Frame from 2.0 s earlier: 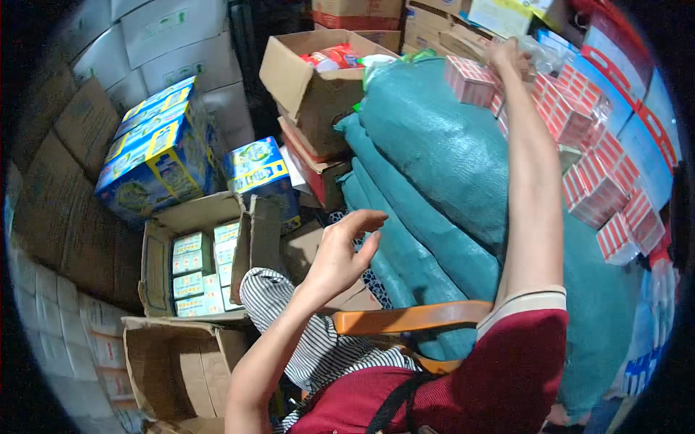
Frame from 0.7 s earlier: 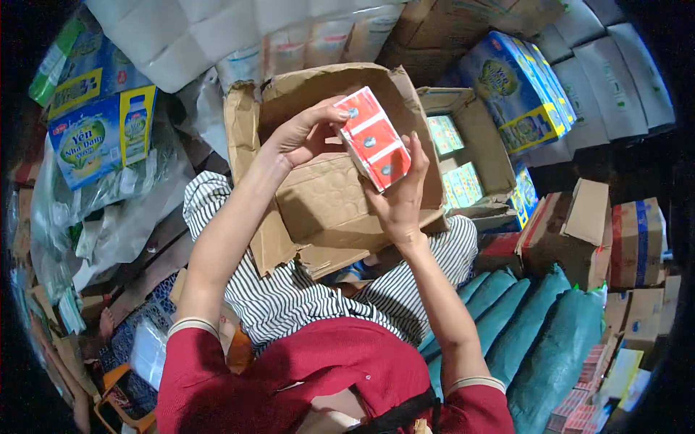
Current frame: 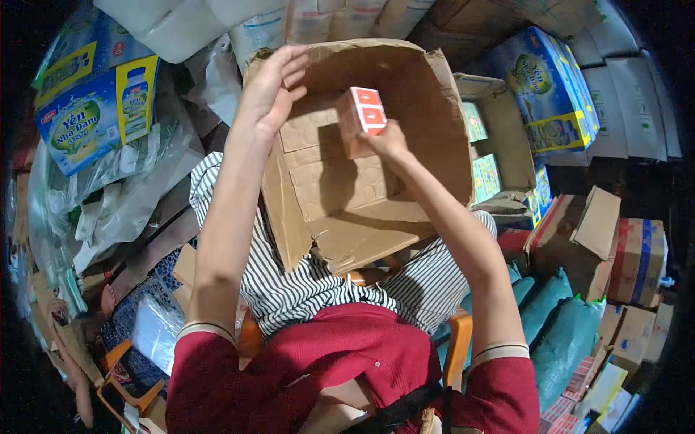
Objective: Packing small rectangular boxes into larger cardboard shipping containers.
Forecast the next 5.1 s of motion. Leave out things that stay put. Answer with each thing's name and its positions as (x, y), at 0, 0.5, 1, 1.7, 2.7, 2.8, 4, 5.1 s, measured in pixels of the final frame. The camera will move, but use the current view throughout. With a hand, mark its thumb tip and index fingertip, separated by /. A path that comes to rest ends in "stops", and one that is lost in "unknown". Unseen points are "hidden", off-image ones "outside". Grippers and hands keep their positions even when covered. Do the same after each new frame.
red and white shrink-wrapped pack of small boxes: (362, 122) (302, 114) (298, 116) stops
red and white shrink-wrapped pack of small boxes: (581, 376) (581, 376) (581, 376) (581, 376) (586, 365) (589, 361) (378, 133) (344, 106)
left hand: (298, 46)/(301, 47) (279, 67)/(278, 45) (282, 60)/(291, 40) (445, 146)/(463, 128) (533, 326)/(535, 322) (533, 326)/(535, 322) (357, 103)/(369, 91) (336, 85)/(335, 83)
right hand: (357, 134)/(376, 127) (292, 135)/(320, 120) (287, 135)/(309, 119) (432, 198)/(446, 171) (594, 357)/(597, 368) (595, 356)/(599, 368) (417, 149)/(397, 131) (377, 111)/(360, 110)

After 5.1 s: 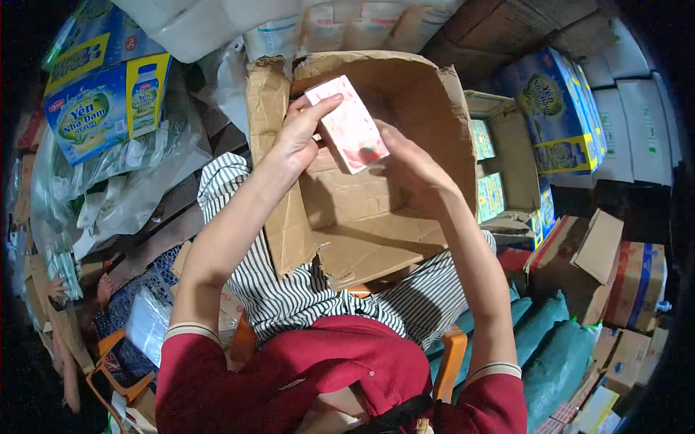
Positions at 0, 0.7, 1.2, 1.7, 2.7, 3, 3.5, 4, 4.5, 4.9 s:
red and white shrink-wrapped pack of small boxes: (346, 124) (353, 133) (330, 117) (327, 121) (337, 132) stops
red and white shrink-wrapped pack of small boxes: (569, 427) (569, 427) (569, 427) (569, 427) (569, 427) (568, 417) (626, 371) (534, 200) (405, 127) (381, 130)
left hand: (340, 100)/(340, 97) (299, 88)/(303, 91) (312, 90)/(315, 92) (307, 86)/(317, 84) (533, 370)/(535, 367) (526, 353)/(527, 350) (547, 329)/(552, 313) (548, 205)/(534, 167) (397, 99)/(400, 98) (348, 82)/(345, 77)
right hand: (381, 131)/(364, 127) (342, 145)/(368, 130) (318, 138)/(349, 118) (311, 146)/(321, 130) (576, 419)/(580, 424) (562, 411)/(562, 411) (601, 356)/(630, 354) (537, 248)/(602, 223) (432, 166)/(422, 148) (388, 138)/(377, 139)

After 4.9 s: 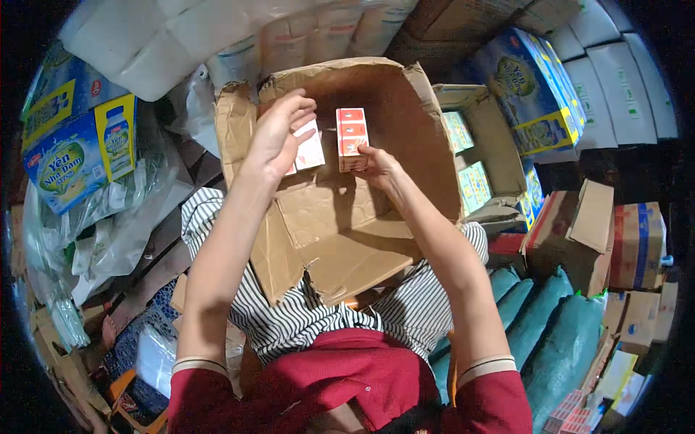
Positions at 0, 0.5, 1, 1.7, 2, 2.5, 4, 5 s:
red and white shrink-wrapped pack of small boxes: (352, 138) (330, 132) (329, 134) (322, 129) (322, 129) (328, 126) stops
red and white shrink-wrapped pack of small boxes: outside outside outside outside outside outside (588, 415) (481, 220)
left hand: (306, 98)/(304, 92) (301, 103)/(297, 97) (310, 103)/(306, 96) (304, 97)/(306, 94) (334, 103)/(341, 98) (351, 156)/(361, 142) (537, 368)/(536, 366) (402, 160)/(414, 117)
right hand: (359, 144)/(349, 147) (341, 142)/(333, 142) (317, 149)/(333, 129) (312, 154)/(347, 126) (323, 154)/(336, 144) (409, 196)/(409, 168) (595, 406)/(599, 416) (477, 189)/(508, 142)

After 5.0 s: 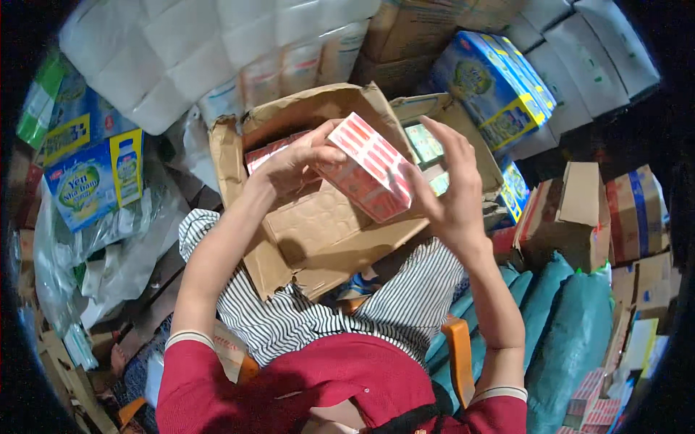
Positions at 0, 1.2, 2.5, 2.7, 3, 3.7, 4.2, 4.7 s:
red and white shrink-wrapped pack of small boxes: (367, 166) (330, 148) (327, 137) (327, 139) (326, 141) (330, 149) stops
red and white shrink-wrapped pack of small boxes: (599, 393) (599, 393) (599, 393) (599, 393) (599, 393) (599, 393) (599, 393) (584, 394)
left hand: (343, 156)/(359, 125) (286, 118)/(291, 113) (321, 173)/(321, 163) (321, 182)/(324, 170) (322, 186)/(323, 171) (347, 179)/(353, 171) (524, 291)/(530, 286) (522, 328)/(525, 323)
right hand: (413, 169)/(428, 121) (344, 156)/(339, 156) (313, 166)/(333, 142) (313, 169)/(330, 146) (317, 175)/(329, 148) (397, 201)/(394, 176) (619, 316)/(630, 311) (586, 374)/(589, 386)

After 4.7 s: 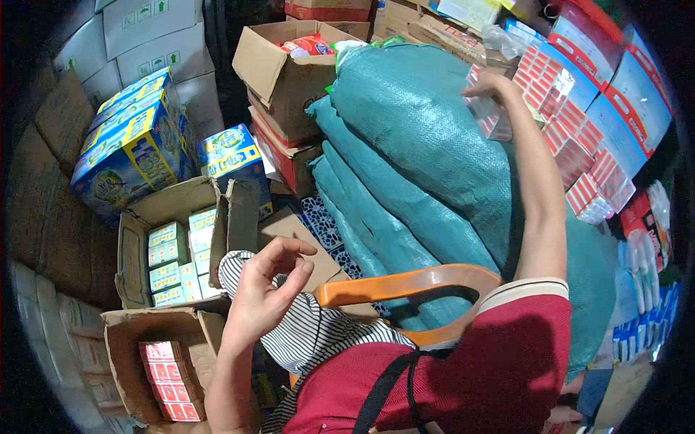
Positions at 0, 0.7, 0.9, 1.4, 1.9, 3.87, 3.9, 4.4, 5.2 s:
red and white shrink-wrapped pack of small boxes: (489, 105) (321, 103) (104, 355) (142, 390) (149, 410) (217, 402) (219, 401) (229, 381) (217, 367)
left hand: (309, 266)/(308, 256) (269, 273)/(261, 248) (190, 274)/(179, 233) (137, 410)/(120, 383) (142, 416)/(128, 397) (136, 416)/(138, 408) (136, 416)/(139, 408) (137, 407)/(133, 395) (143, 406)/(136, 402)
right hand: (462, 96)/(481, 90) (360, 72)/(347, 7) (191, 210)/(127, 114) (139, 389)/(88, 344) (157, 410)/(133, 380) (212, 393)/(220, 393) (214, 395)/(223, 395) (227, 368)/(232, 368) (223, 377)/(190, 347)

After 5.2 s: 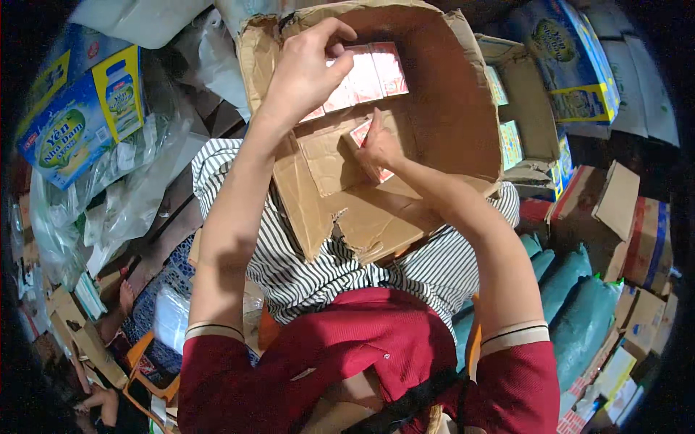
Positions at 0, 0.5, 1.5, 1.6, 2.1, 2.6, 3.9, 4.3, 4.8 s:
red and white shrink-wrapped pack of small boxes: (370, 150) (318, 151) (328, 166) stops
red and white shrink-wrapped pack of small boxes: hidden hidden (582, 431) (582, 431) (582, 431) (582, 431) (663, 286) (538, 111) (422, 72)
left hand: (350, 54)/(347, 39) (360, 63)/(357, 45) (439, 144)/(444, 134) (475, 175)/(484, 161) (556, 306)/(560, 298) (538, 332)/(540, 326) (608, 260)/(603, 232) (508, 58)/(501, 61) (392, 32)/(391, 39)
right hand: (351, 153)/(385, 111) (301, 152)/(333, 121) (363, 159)/(348, 142) (421, 193)/(412, 171) (630, 323)/(636, 313) (595, 398)/(595, 406) unknown

